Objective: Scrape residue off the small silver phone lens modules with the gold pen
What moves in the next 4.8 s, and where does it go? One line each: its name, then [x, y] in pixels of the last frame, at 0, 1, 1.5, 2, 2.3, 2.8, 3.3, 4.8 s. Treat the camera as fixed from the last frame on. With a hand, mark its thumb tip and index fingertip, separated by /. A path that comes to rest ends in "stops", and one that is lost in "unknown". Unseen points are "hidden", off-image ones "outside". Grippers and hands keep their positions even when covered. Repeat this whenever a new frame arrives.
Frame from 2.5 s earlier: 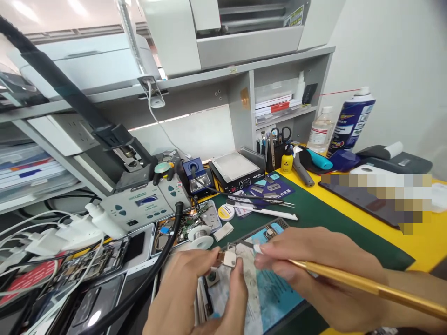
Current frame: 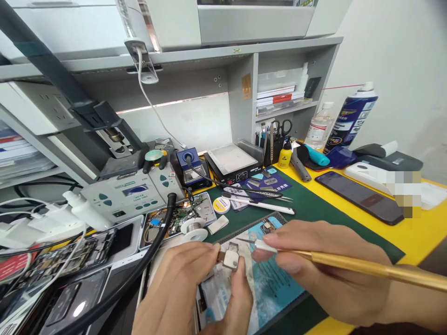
gold pen-style scraper knife: [342, 263] [329, 255] [326, 259] [313, 238] [305, 227] [317, 240] [323, 245] [315, 234]
left hand: [218, 246]/[222, 254] [218, 260]/[224, 260] [222, 258]/[226, 261] [216, 259]/[227, 256] [207, 250]/[223, 247] [215, 255]/[226, 245] [225, 264]/[227, 256] [229, 265]/[234, 260]
right hand: [276, 254]/[263, 244] [277, 249]/[263, 251] [273, 250]/[257, 255] [270, 247]/[259, 239] [270, 236]/[259, 237] [272, 249]/[262, 244] [276, 250]/[260, 245] [269, 247]/[261, 249]

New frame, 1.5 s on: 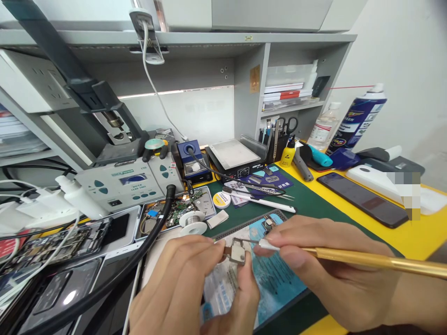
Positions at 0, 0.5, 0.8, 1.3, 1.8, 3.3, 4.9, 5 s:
gold pen-style scraper knife: [344, 257] [328, 235] [319, 222] [332, 237] [340, 242] [327, 231] [325, 221] [327, 223]
left hand: [226, 252]/[230, 255] [218, 252]/[230, 250] [208, 244]/[225, 241] [217, 249]/[231, 239] [226, 259]/[231, 250] [231, 259]/[238, 255] [225, 259]/[236, 241] [226, 260]/[237, 242]
right hand: [281, 246]/[268, 250] [277, 243]/[270, 234] [279, 231]/[268, 231] [280, 245]/[273, 239] [284, 246]/[271, 240] [275, 243]/[268, 245] [279, 236]/[274, 244] [280, 236]/[275, 245]

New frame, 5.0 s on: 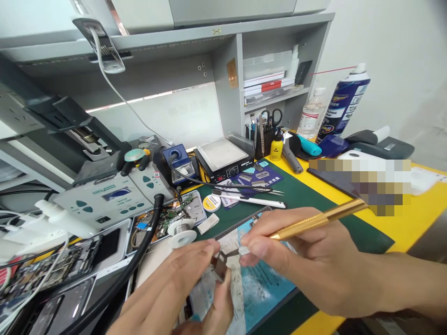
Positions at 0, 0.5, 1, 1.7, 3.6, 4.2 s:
gold pen-style scraper knife: [299, 227] [343, 235] [313, 276] [305, 280] [308, 265] [300, 220]
small silver phone lens module: [219, 266] [222, 273] [226, 282] [229, 281] [227, 285] [225, 280]
right hand: [252, 245]/[248, 255] [271, 248]/[264, 247] [263, 268]/[244, 252] [254, 282]/[226, 267] [253, 278]/[239, 264] [260, 236]/[261, 250]

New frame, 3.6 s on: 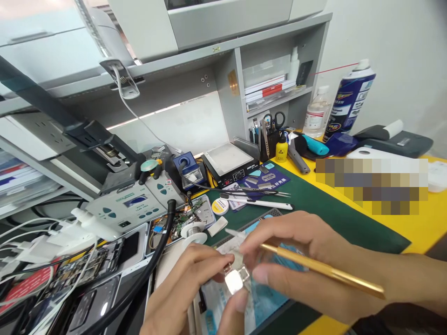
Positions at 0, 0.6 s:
gold pen-style scraper knife: [307, 262] [297, 221]
right hand: [258, 274]/[245, 262] [261, 236]/[264, 249]

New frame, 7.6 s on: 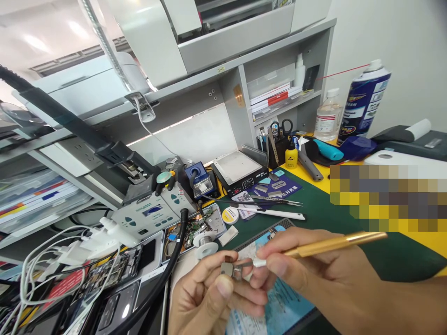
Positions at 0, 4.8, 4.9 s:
right hand: [270, 266]/[266, 270] [266, 264]/[256, 269] [265, 264]/[254, 266]

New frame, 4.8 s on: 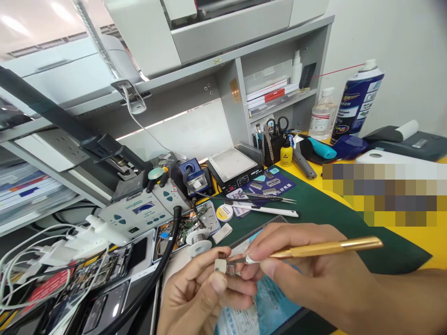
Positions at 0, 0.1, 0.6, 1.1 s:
gold pen-style scraper knife: [307, 250] [307, 249] [301, 247] [299, 237]
right hand: [259, 262]/[249, 267] [259, 262]/[247, 265] [256, 262]/[245, 262] [263, 245]/[252, 241]

